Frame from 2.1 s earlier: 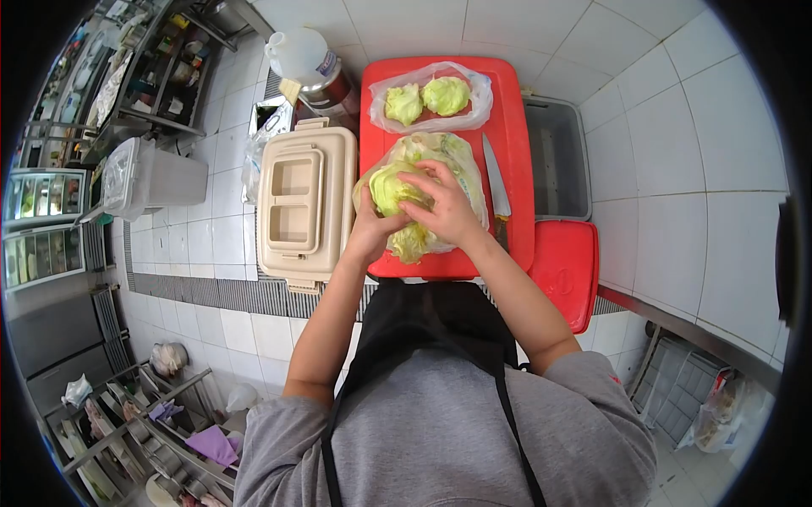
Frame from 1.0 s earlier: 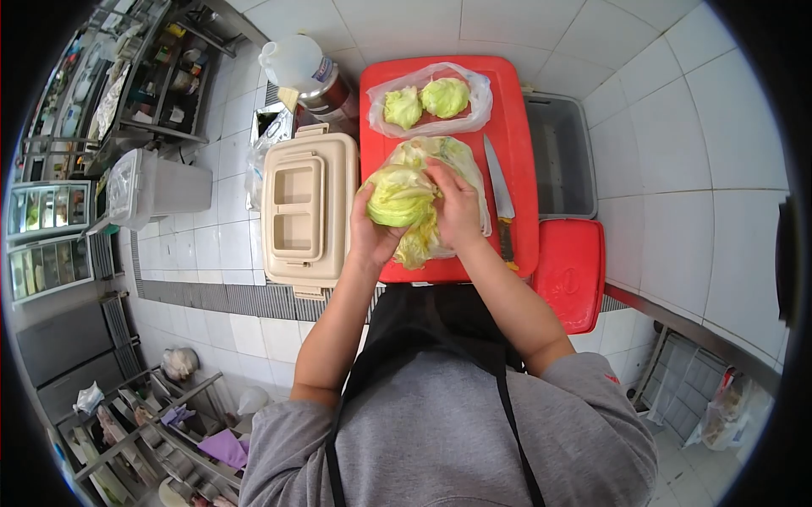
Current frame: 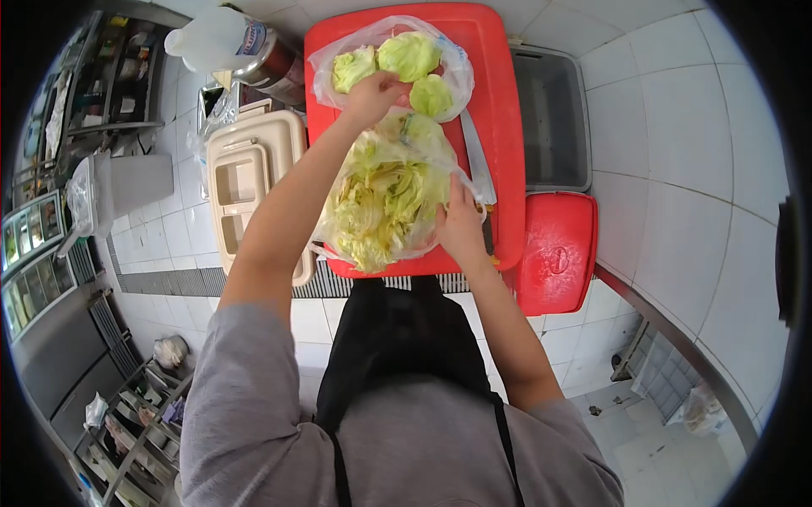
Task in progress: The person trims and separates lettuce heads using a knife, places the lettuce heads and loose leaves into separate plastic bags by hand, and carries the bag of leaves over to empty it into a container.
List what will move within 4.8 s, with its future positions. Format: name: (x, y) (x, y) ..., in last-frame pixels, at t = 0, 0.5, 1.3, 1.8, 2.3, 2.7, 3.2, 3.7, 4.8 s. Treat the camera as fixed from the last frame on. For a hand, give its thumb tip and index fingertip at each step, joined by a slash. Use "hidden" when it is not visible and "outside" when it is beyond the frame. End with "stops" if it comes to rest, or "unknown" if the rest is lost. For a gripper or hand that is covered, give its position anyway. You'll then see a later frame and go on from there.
lettuce head: hidden hidden hidden (402, 147) (399, 147) (413, 151) (385, 220) (376, 227) (314, 246)
plastic bag of loose lettuce leaves: (391, 190) (376, 197) (374, 196) (376, 189) (375, 184) (387, 187) stops
left hand: (401, 91)/(394, 83) (373, 126)/(378, 109) (340, 130)/(347, 118) (379, 230)/(372, 212) (395, 193)/(380, 169) (396, 170)/(404, 152) (348, 206)/(348, 193) (358, 242)/(345, 203) (267, 264)/(289, 230)
right hand: (436, 206)/(448, 179) (398, 166)/(387, 158) (411, 160)/(400, 147) (414, 167)/(411, 128) (408, 167)/(415, 128) (415, 173)/(432, 137) (407, 229)/(405, 190) (403, 225)/(392, 190) (367, 203)/(370, 186)

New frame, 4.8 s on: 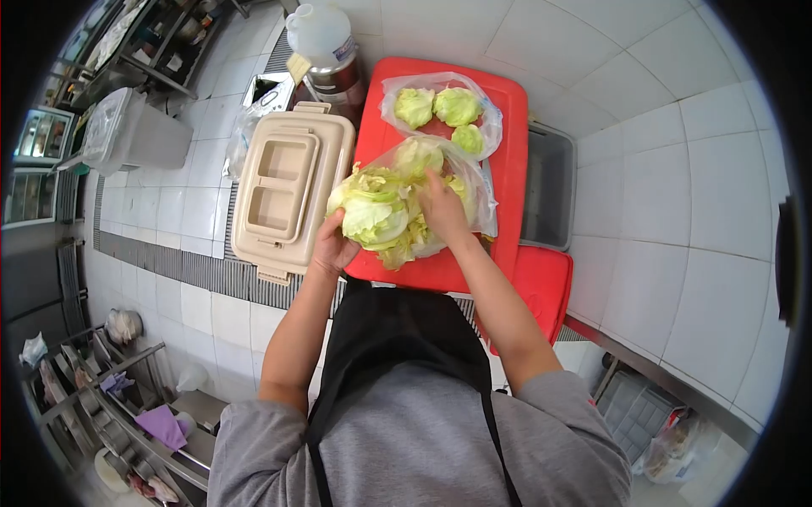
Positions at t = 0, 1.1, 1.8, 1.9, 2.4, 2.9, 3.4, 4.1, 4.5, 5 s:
lettuce head: (374, 212) (416, 206) (418, 198) (418, 205) (451, 118) (437, 119) stops
lettuce head: (417, 160) (417, 160) (417, 160) (417, 160) (417, 160) (417, 160) (417, 160) (422, 167) (418, 180) (405, 188)
left hand: (338, 208)/(359, 192) (364, 215)/(368, 200) (385, 190)/(383, 187) (382, 187)/(379, 184) (398, 219)/(400, 211) (416, 206)/(425, 200) (390, 200)/(398, 185) (374, 168)/(374, 135) (406, 187)/(399, 166) (370, 192)/(372, 186)
right hand: (428, 189)/(431, 178) (442, 194)/(412, 185) (444, 195)/(422, 169) (442, 202)/(418, 178) (452, 111)/(463, 103) (437, 118)/(456, 94) (439, 189)/(438, 182) (428, 156)/(432, 159) (433, 176)/(430, 176) (435, 191)/(441, 183)

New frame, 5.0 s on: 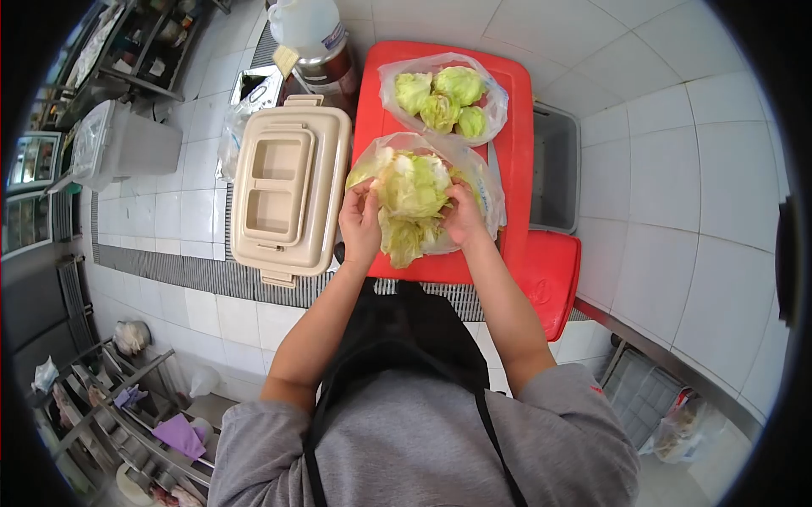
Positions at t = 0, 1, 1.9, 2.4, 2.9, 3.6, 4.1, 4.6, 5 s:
lettuce head: (412, 185) (436, 199) (408, 190) (405, 189) (403, 198) (472, 205) (421, 207) (416, 203) (416, 202)
kitchen knife: (495, 177) (495, 177) (495, 177) (495, 177) (495, 177) (495, 177) (495, 197) (453, 214) (434, 206)
left hand: (375, 193)/(377, 186) (397, 207)/(403, 200) (399, 192)/(380, 179) (403, 210)/(371, 175) (396, 224)/(376, 193) (440, 193)/(442, 195) (396, 209)/(403, 194) (409, 215)/(385, 186) (409, 215)/(388, 187)
right hand: (445, 187)/(448, 176) (468, 192)/(465, 180) (407, 220)/(429, 177) (427, 205)/(425, 180) (446, 191)/(456, 171) (485, 213)/(493, 174) (492, 242)/(504, 238) (465, 254)/(481, 232) (450, 253)/(464, 232)

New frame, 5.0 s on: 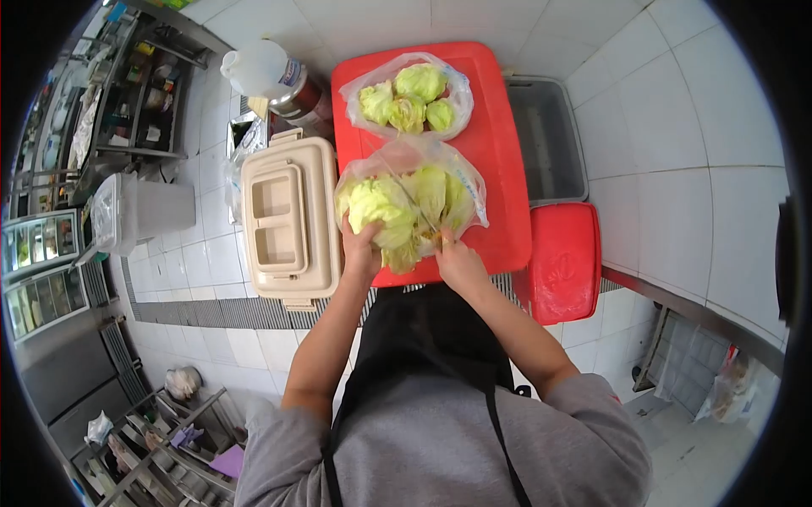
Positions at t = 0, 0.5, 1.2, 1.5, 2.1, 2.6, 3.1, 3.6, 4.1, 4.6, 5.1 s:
lettuce head: (379, 210) (375, 213) (365, 223) (347, 216) (404, 76) (452, 75) (462, 70) hidden hidden hidden hidden
kitchen knife: (416, 208) (437, 204) (438, 187) (511, 188) (492, 198) stops
plastic bag of trimmed lettuce heads: (407, 98) (407, 98) (407, 98) (407, 98) (406, 100) (421, 96) (426, 103) (417, 85) (422, 89) stops
plastic bag of loose lettuce leaves: (411, 199) (411, 199) (411, 199) (411, 199) (411, 199) (411, 199) (411, 199) (411, 199) (411, 199) (391, 208) (399, 207)
left hand: (382, 223)/(361, 201) (347, 214)/(371, 204) (346, 228)/(375, 215) (336, 223)/(361, 210) (379, 87)/(392, 83) (455, 81)/(435, 67) (352, 110)/(340, 111) (325, 56)/(317, 60) (366, 205)/(356, 179) (340, 222)/(312, 189) (315, 230)/(307, 198)
right hand: (435, 250)/(445, 227) (452, 248)/(462, 228) (454, 237)/(462, 215) (501, 232)/(517, 215) (452, 92)/(465, 80) (482, 60)/(481, 55) (495, 65)/(497, 61) (492, 24)/(494, 23) (390, 176)/(390, 167) (383, 192)/(381, 180) (418, 201)/(409, 188)

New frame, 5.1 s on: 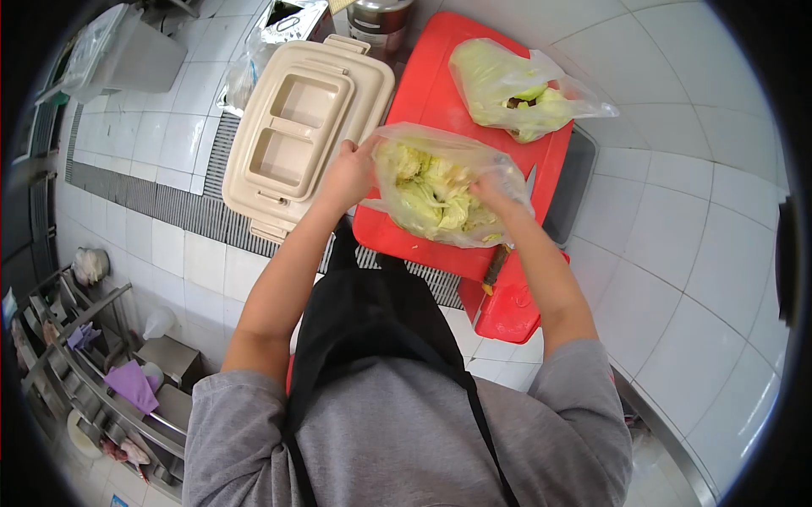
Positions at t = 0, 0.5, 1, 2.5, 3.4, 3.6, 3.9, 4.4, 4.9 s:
lettuce head: hidden hidden (454, 168) (440, 187) (439, 190) (435, 187) (425, 187) (430, 203) (425, 198)
left hand: (364, 170)/(375, 131) (398, 233)/(405, 217) (387, 240)/(388, 222) (429, 169)/(417, 157) (426, 181)/(423, 162) (433, 191)/(413, 163) (398, 191)/(394, 163) (396, 177)/(429, 169) (386, 183)/(437, 180)
right hand: (466, 191)/(462, 173) (413, 211)/(410, 200) (446, 185)/(458, 167) (472, 205)/(469, 180) (452, 210)/(467, 187) (455, 211)/(466, 186) (469, 198)/(473, 175) (483, 214)/(488, 176) (465, 241)/(497, 207)

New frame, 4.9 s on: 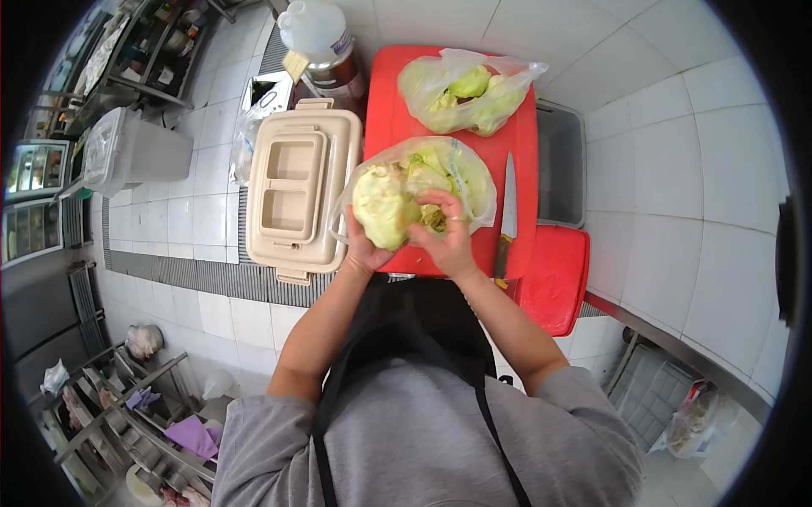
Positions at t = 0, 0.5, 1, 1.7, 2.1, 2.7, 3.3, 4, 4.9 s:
lettuce head: (383, 205) (391, 199) (373, 214) (400, 207) (401, 188) (465, 80) (467, 103) stops
leafy lettuce head: hidden hidden hidden hidden hidden (387, 172) (387, 172) (374, 186) (414, 193)
left hand: (344, 202)/(390, 189) (359, 185)/(393, 183) (334, 207)/(388, 198) (393, 229)/(390, 193) (419, 218)/(389, 174) (427, 80)/(432, 49) (388, 144)/(390, 128) (359, 170)/(354, 173) (363, 173)/(351, 150)
right hand: (413, 227)/(430, 190) (413, 205)/(411, 189) (439, 178)/(438, 164) (433, 196)/(435, 191) (424, 199)/(432, 181) (474, 66)/(474, 73) (477, 132)/(475, 130) (372, 193)/(380, 193) (418, 211)/(432, 191)

